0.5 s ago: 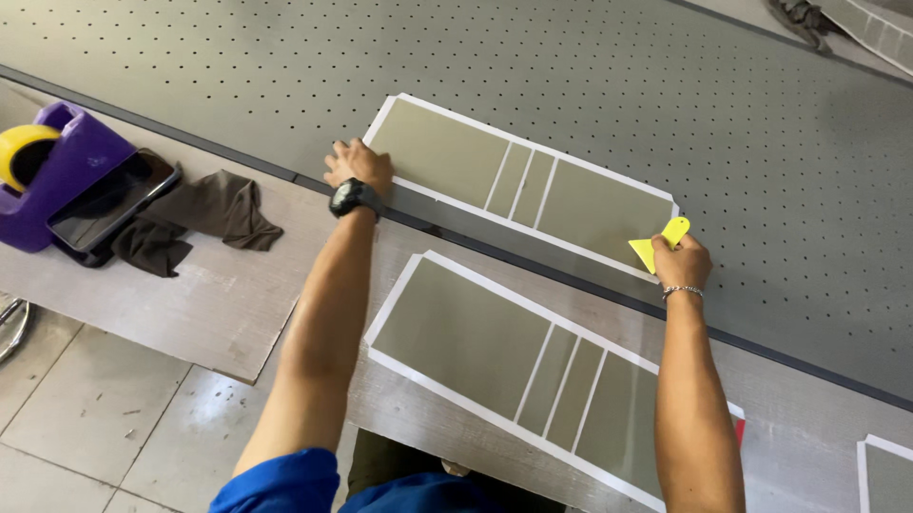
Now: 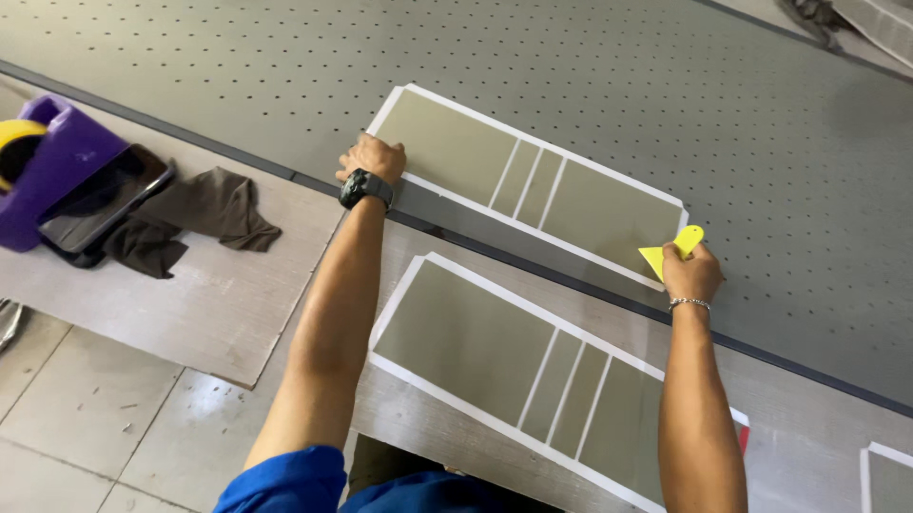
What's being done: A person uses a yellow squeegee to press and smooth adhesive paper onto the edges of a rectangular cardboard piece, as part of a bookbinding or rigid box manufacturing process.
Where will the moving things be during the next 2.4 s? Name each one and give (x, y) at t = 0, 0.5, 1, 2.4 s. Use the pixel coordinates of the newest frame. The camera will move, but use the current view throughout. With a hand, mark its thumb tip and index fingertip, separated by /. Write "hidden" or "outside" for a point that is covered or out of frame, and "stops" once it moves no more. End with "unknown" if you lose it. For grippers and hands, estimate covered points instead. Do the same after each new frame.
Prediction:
yellow squeegee: (672, 251) (666, 257) (630, 241) (376, 266)
white-edged cardboard cover panel: (526, 184) (524, 181) (526, 161) (181, 195)
left hand: (407, 148)/(370, 152) (402, 144)/(363, 152) (412, 140)/(368, 137) outside
right hand: (670, 247)/(679, 249) (663, 252)/(674, 256) (625, 237)/(640, 246) (372, 274)/(374, 268)

